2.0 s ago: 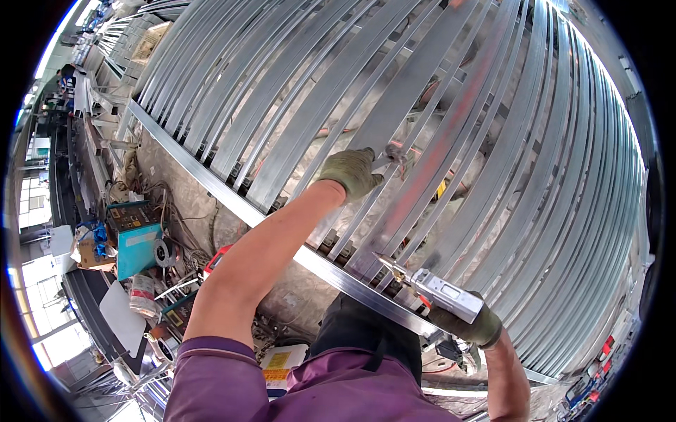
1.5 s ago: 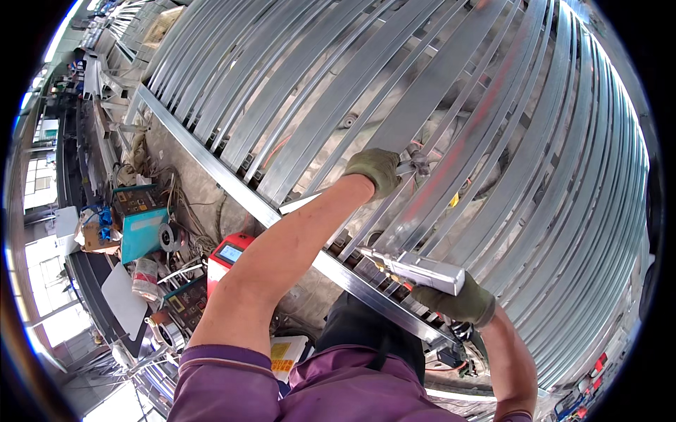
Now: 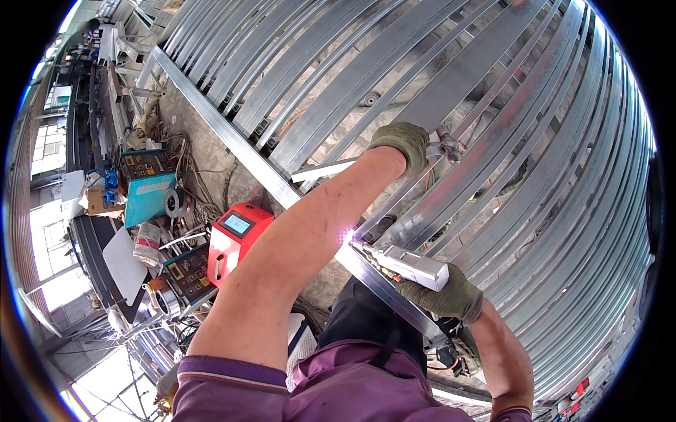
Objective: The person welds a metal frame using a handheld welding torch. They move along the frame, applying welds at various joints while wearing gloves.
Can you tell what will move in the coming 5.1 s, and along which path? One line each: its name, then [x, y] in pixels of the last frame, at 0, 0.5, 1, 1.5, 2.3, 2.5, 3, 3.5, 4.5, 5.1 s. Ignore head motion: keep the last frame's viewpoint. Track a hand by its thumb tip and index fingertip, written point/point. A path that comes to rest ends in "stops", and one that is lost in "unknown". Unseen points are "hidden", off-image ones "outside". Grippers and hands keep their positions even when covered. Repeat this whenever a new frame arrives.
silver handheld welding torch: [410, 265] [411, 267] [414, 269] [416, 273] [444, 291] [441, 293] [456, 297] [427, 282] [423, 286] [425, 288]
metal-handled hammer: [446, 146] [446, 146] [445, 145] [444, 144] [443, 153] [449, 170] stops
left hand: [425, 162]/[413, 154] [424, 163]/[412, 154] [424, 163]/[412, 154] [422, 162]/[411, 152] [431, 175]/[413, 169] [434, 187]/[416, 177] stops
right hand: [402, 294]/[402, 272] [402, 297]/[403, 273] [405, 299]/[405, 274] [405, 301]/[405, 277] [432, 317]/[434, 297] [430, 319]/[432, 300] [445, 321]/[445, 303] [417, 308]/[416, 286] stops

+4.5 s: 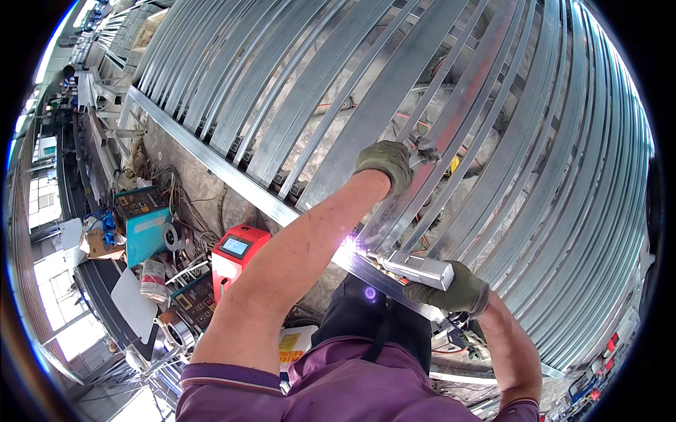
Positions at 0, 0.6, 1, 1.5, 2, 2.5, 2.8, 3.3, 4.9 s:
silver handheld welding torch: [416, 268] [418, 270] [420, 270] [423, 272] [425, 273] [427, 275] [428, 276] [430, 278] [436, 284]
right hand: [412, 295]/[407, 272] [413, 296]/[410, 275] [414, 298]/[411, 275] [417, 301]/[413, 276] [419, 301]/[416, 278] [421, 302]/[416, 278] [421, 303]/[417, 279] [423, 304]/[420, 280] [428, 310]/[429, 289]

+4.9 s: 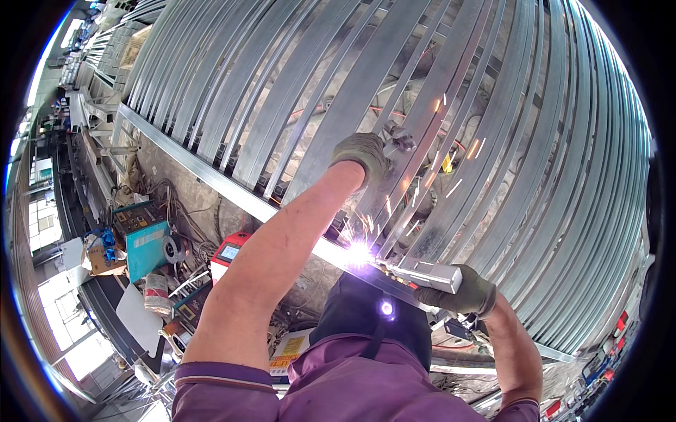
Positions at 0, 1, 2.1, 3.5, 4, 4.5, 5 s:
silver handheld welding torch: [427, 273] [431, 277] [448, 291] [457, 307] [457, 306] [457, 307] [455, 312]
metal-handled hammer: [397, 138] [396, 138] [430, 180] [378, 227] [364, 219] stops
left hand: [387, 163]/[371, 153] [385, 163]/[370, 156] [423, 194]/[402, 192] [366, 239]/[366, 242] [359, 231]/[359, 241] [362, 234]/[360, 238] [360, 232]/[365, 234]
right hand: [420, 300]/[421, 279] [423, 303]/[422, 282] [437, 315]/[438, 297] [444, 331]/[447, 310] [444, 329]/[447, 310] [444, 330]/[447, 310] [440, 337]/[444, 316]

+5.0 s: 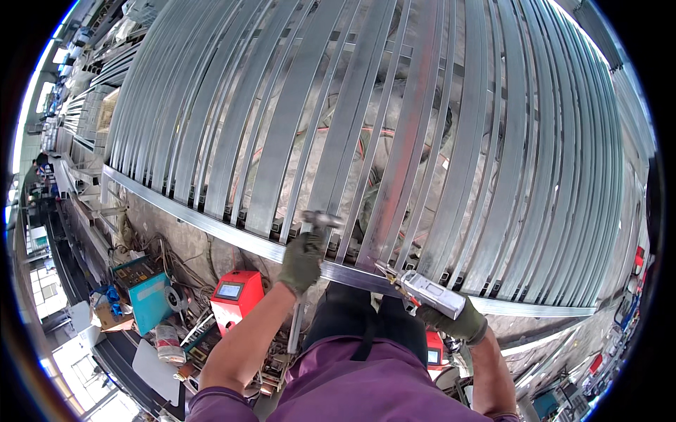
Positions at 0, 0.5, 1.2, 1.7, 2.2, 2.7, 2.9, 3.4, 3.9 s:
silver handheld welding torch: [429, 292] [426, 289] [426, 286] [422, 282] [428, 294] [425, 295] [424, 294] [430, 293] [419, 269]
metal-handled hammer: [320, 222] [331, 226] [341, 220] [334, 213] [320, 222] [327, 225] [330, 226] [352, 170] [364, 163]
left hand: [320, 238]/[326, 240] [329, 232]/[319, 240] [339, 232]/[326, 229] [339, 221]/[325, 228] [329, 237]/[322, 250] [331, 237]/[322, 242] [335, 238]/[323, 240] [355, 192]/[333, 181] [365, 185]/[342, 168]
right hand: [420, 320]/[420, 299] [419, 316]/[418, 296] [416, 318]/[414, 297] [415, 304]/[412, 282] [419, 323]/[420, 300] [418, 320]/[416, 300] [416, 322]/[416, 300] [428, 316]/[421, 294] [416, 295]/[415, 279]

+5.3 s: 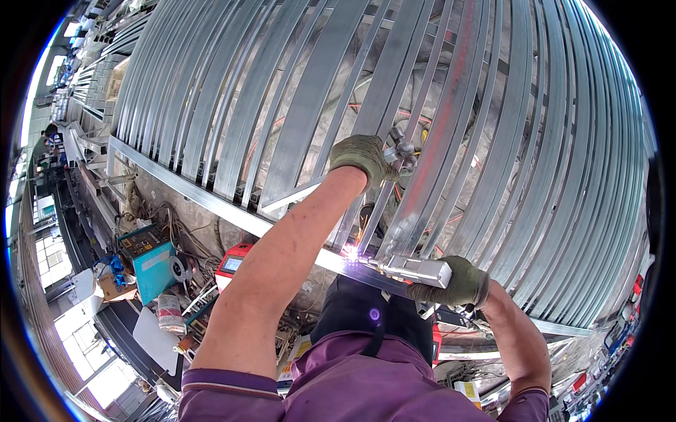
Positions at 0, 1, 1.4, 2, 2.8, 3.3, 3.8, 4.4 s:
silver handheld welding torch: [415, 269] [418, 271] [420, 273] [427, 277] [444, 267] [453, 303] [473, 309] [443, 262]
metal-handled hammer: [398, 150] [398, 151] [397, 151] [398, 150] [399, 148] [415, 169] [413, 158] [421, 160]
left hand: [395, 176]/[372, 159] [396, 176]/[372, 158] [396, 176]/[372, 157] [396, 177]/[371, 159] [396, 175]/[371, 157] [422, 185]/[396, 184] [415, 181]/[392, 174] [419, 180]/[397, 190]
right hand: [413, 297]/[411, 274] [414, 300]/[420, 281] [416, 300]/[420, 281] [425, 303]/[428, 289] [433, 296]/[432, 275] [444, 328]/[444, 308] [461, 333]/[462, 314] [439, 288]/[431, 268]

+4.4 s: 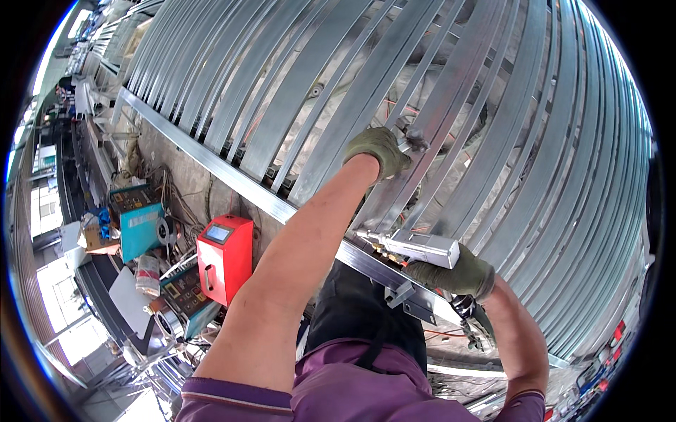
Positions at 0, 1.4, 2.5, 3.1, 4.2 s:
right hand: [411, 273]/[406, 252] [407, 277]/[402, 256] [411, 280]/[405, 256] [413, 284]/[406, 258] [418, 285]/[411, 261]

